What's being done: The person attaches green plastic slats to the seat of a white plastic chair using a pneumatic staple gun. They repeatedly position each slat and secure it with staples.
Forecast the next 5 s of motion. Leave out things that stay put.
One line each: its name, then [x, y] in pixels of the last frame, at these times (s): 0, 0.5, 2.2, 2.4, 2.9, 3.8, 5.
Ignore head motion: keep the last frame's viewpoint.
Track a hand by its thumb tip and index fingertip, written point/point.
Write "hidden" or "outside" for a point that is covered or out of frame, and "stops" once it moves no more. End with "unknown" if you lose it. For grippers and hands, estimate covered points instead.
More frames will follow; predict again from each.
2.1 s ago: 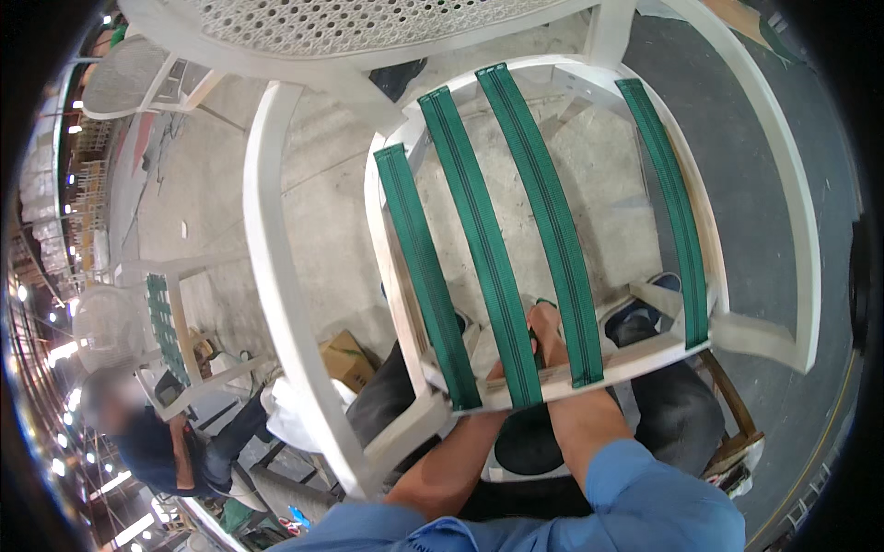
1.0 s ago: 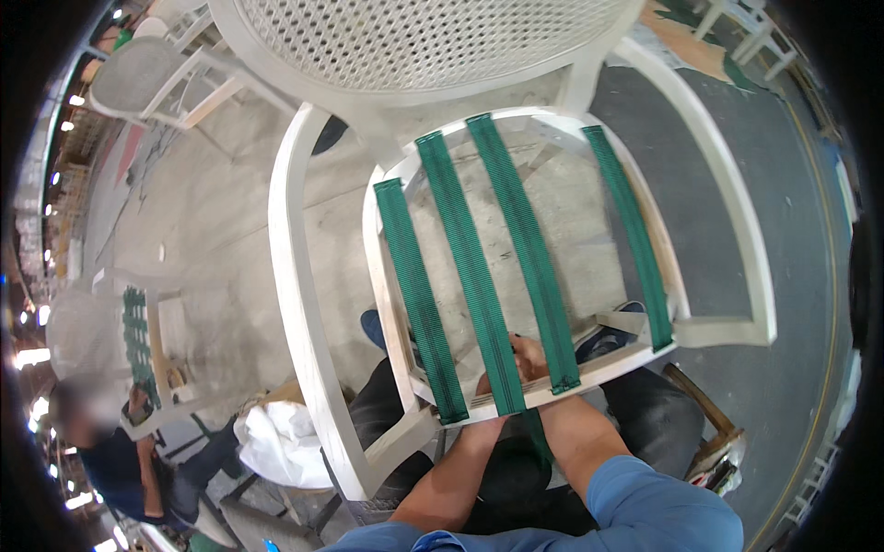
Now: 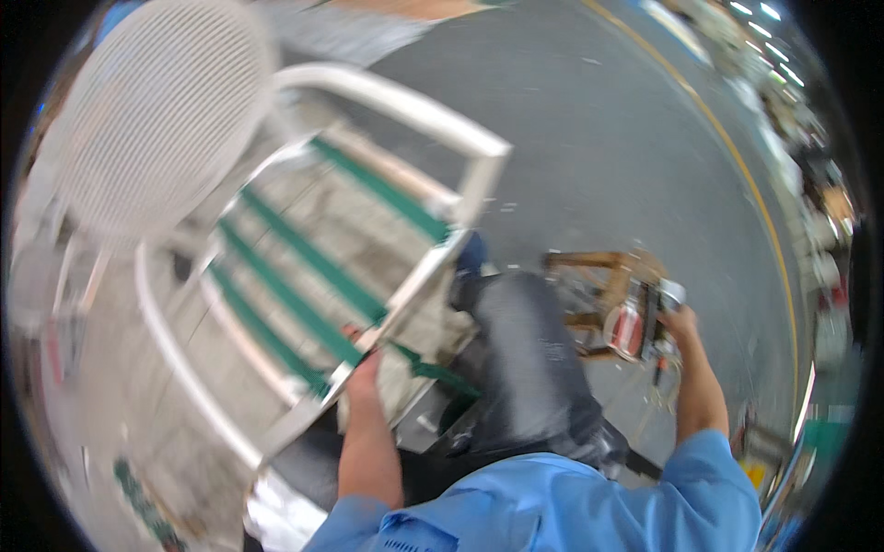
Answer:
pneumatic staple gun: [663, 315] [707, 321] [358, 386] [351, 398] [404, 409] [462, 436] [361, 383]
green webbing strap: [287, 297] [324, 284] [333, 263] [336, 257] [341, 259] [325, 312] [309, 285]
left hand: [348, 324]/[351, 325] [378, 314]/[383, 310] [374, 303]/[383, 319] [373, 304]/[388, 309] [410, 317]/[418, 318] [402, 379]/[411, 375] [333, 310]/[353, 309]
right hand: [667, 313]/[678, 310] [712, 294]/[713, 285] [389, 367]/[401, 360] [381, 377]/[393, 367] [442, 372]/[441, 352] [461, 375]/[467, 366] [382, 358]/[394, 353]

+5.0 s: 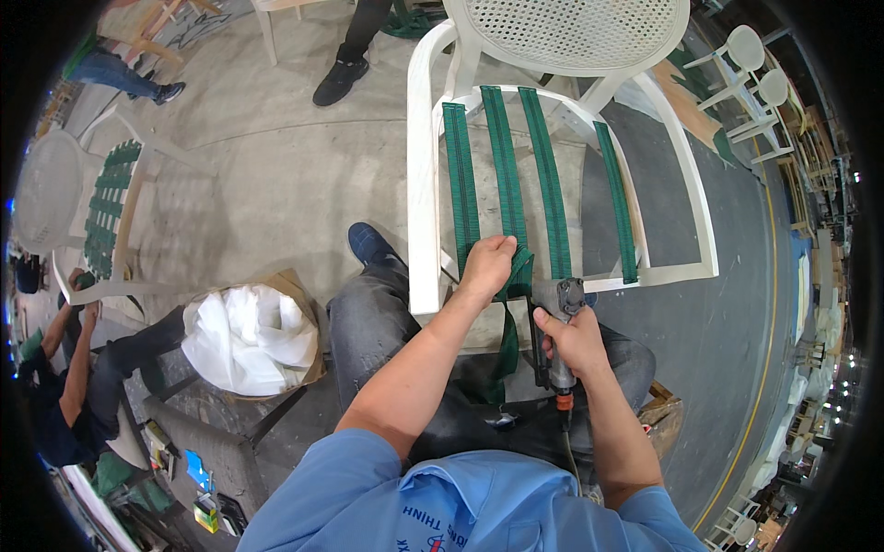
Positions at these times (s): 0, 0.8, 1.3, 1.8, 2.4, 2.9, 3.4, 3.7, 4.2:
pneumatic staple gun: [561, 324] [535, 350] [732, 448] [687, 476] [667, 465] [679, 460] hidden hidden hidden
red-handled scissors: [642, 437] [642, 437] [642, 437] [642, 437] [642, 437] [642, 437] [671, 398] [599, 330] [580, 302]
green webbing strap: [510, 200] [508, 207] [577, 228] [598, 258] [582, 260] [552, 249] [564, 222] [597, 210] [595, 180]
left hand: [511, 237]/[520, 251] [515, 233]/[521, 250] [510, 270]/[506, 266] [500, 286]/[489, 265] [512, 289]/[500, 265] [518, 284]/[517, 278] [512, 258]/[516, 266] [508, 252]/[515, 267] [511, 258]/[517, 277]
right hand: [536, 312]/[541, 316] [521, 314]/[527, 315] [698, 411]/[695, 409] [680, 444]/[672, 446] [666, 439]/[671, 443] [631, 422]/[655, 419] [654, 395]/[673, 373] [584, 335]/[593, 306] [564, 309]/[558, 288]

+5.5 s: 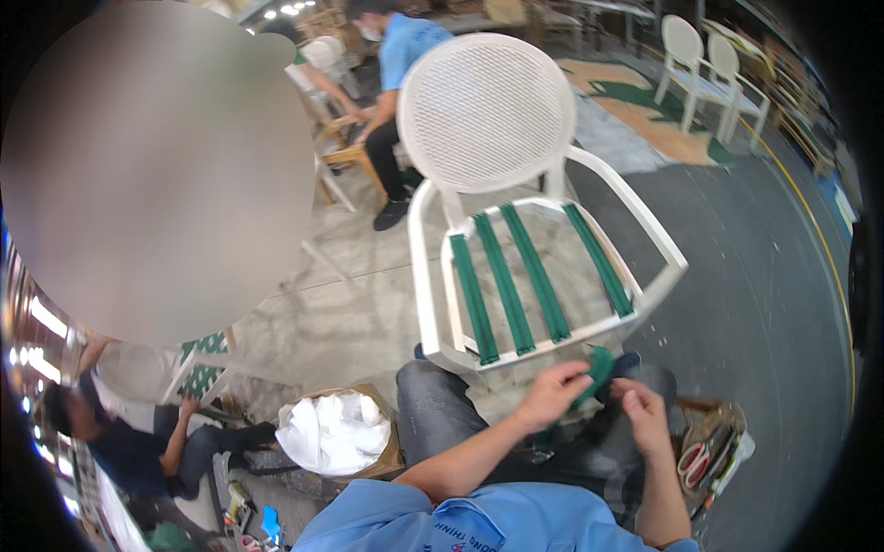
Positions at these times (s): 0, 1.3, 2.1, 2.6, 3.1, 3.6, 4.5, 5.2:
white cane-back armchair: [511, 221] [511, 222] [513, 235] stops
green webbing strap: [594, 375] [666, 311] [663, 359] [665, 380] [552, 397] [572, 380] [568, 354] [561, 364]
left hand: [588, 381]/[591, 369] [423, 338]/[405, 317] [397, 350]/[386, 335] [396, 342]/[389, 328] [541, 379]/[545, 364] [563, 371]/[566, 372] [562, 337]/[564, 336] [558, 347]/[558, 339]
right hand: [631, 394]/[629, 388] [668, 285]/[664, 293] [663, 343]/[663, 346] [672, 367]/[675, 357] [541, 402]/[542, 400] [563, 403]/[562, 394] [579, 342]/[580, 332] [574, 347]/[575, 339]

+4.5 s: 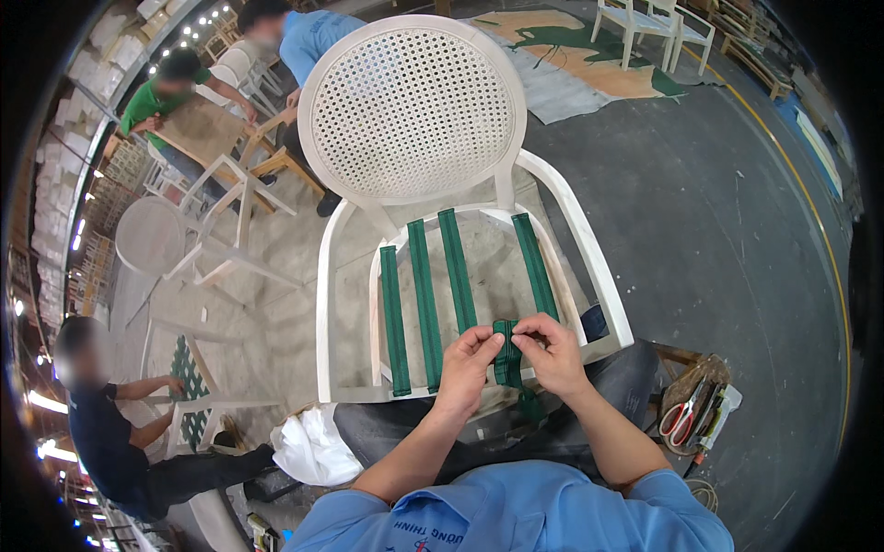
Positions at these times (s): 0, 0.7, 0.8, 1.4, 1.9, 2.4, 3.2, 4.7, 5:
green webbing strap: [507, 353] [500, 366] [497, 367] [498, 391] [504, 380] [504, 361] [505, 304] [513, 301] [514, 303]
left hand: [498, 337]/[501, 335] [494, 349]/[493, 341] [491, 354]/[490, 346] [342, 371]/[327, 356] [447, 376]/[439, 356] [497, 330]/[493, 324] [477, 220]/[473, 222] [486, 243]/[477, 217] [491, 243]/[480, 215]
right hand: [516, 340]/[516, 330] [512, 347]/[511, 339] [508, 351]/[508, 343] [505, 381]/[503, 374] [508, 366]/[507, 359] [509, 328]/[508, 322] [499, 229]/[498, 218] [491, 230]/[484, 216] [493, 229]/[486, 212]

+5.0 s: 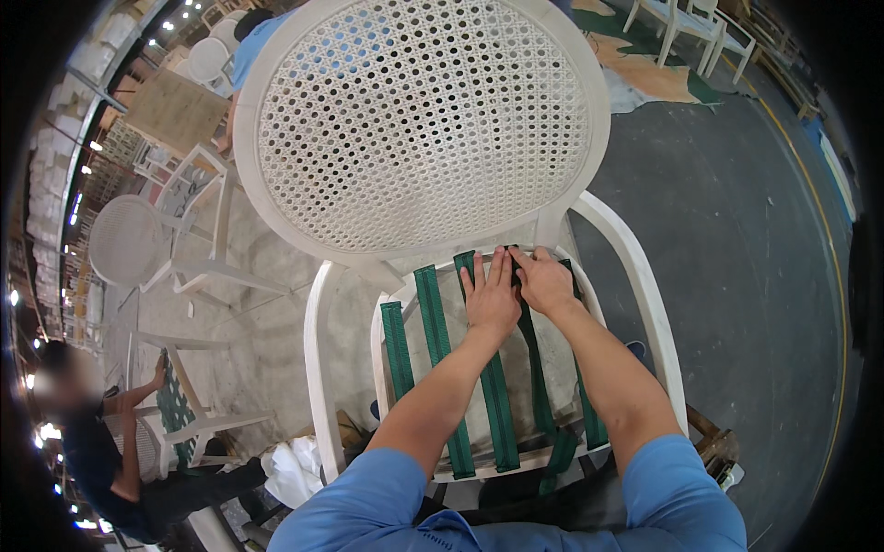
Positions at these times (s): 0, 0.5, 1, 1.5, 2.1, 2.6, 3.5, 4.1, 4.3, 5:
pneumatic staple gun: [729, 477] [729, 477] [713, 484] [750, 487] [564, 304] [527, 265] [522, 263] [509, 264] stops
left hand: [515, 286]/[505, 250] [509, 285]/[500, 248] [508, 286]/[498, 247] [515, 287]/[505, 248] [519, 285]/[508, 247] [514, 284]/[508, 247] [509, 274]/[494, 255] stops
right hand: [521, 272]/[514, 248] [719, 462]/[714, 465] [711, 481]/[715, 483] [755, 484]/[765, 475] [559, 286]/[565, 288] [514, 249]/[525, 257] [511, 249]/[521, 260] [504, 253]/[513, 261] [505, 254]/[514, 262] [512, 256]/[520, 264]

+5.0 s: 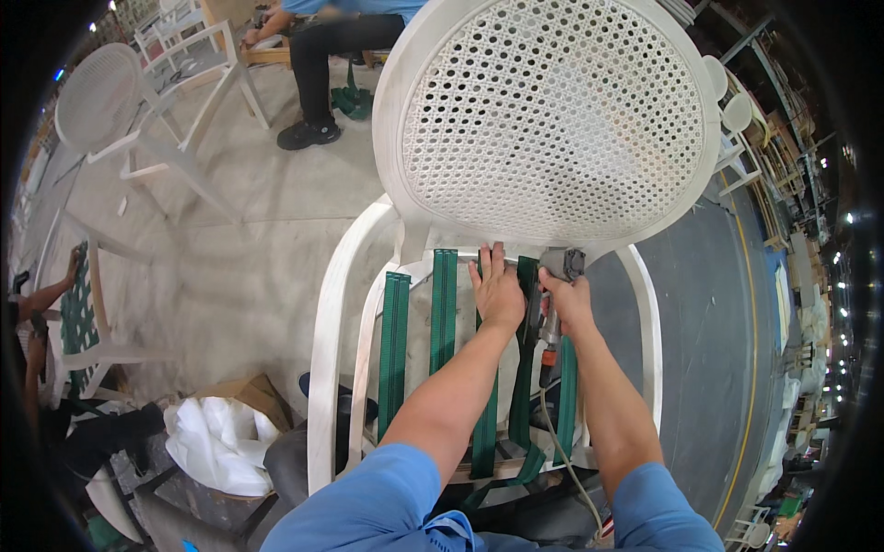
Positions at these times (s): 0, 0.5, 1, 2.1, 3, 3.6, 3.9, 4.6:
white cane-back armchair: [490, 255] [490, 255] [490, 255] [490, 255] [490, 255] [501, 270] [501, 265] [483, 230]
pneumatic staple gun: [555, 283] [608, 387] [678, 525] [637, 516] [649, 539] stops
green webbing strap: [522, 375] [516, 367] [513, 358] [494, 428] [538, 418] [507, 393] [504, 380] [492, 357]
left hand: [513, 281]/[511, 276] [521, 278]/[507, 269] [538, 280]/[532, 282] [490, 454]/[497, 444] [533, 435]/[533, 429] [503, 468]/[502, 466] [502, 454]/[501, 451] [484, 444]/[481, 443]
right hand: [539, 271]/[542, 281] [601, 371]/[599, 364] [679, 518]/[675, 505] [646, 499]/[635, 500] [527, 473]/[544, 430] [642, 453]/[653, 439] [634, 430]/[635, 416] [547, 424]/[553, 413]

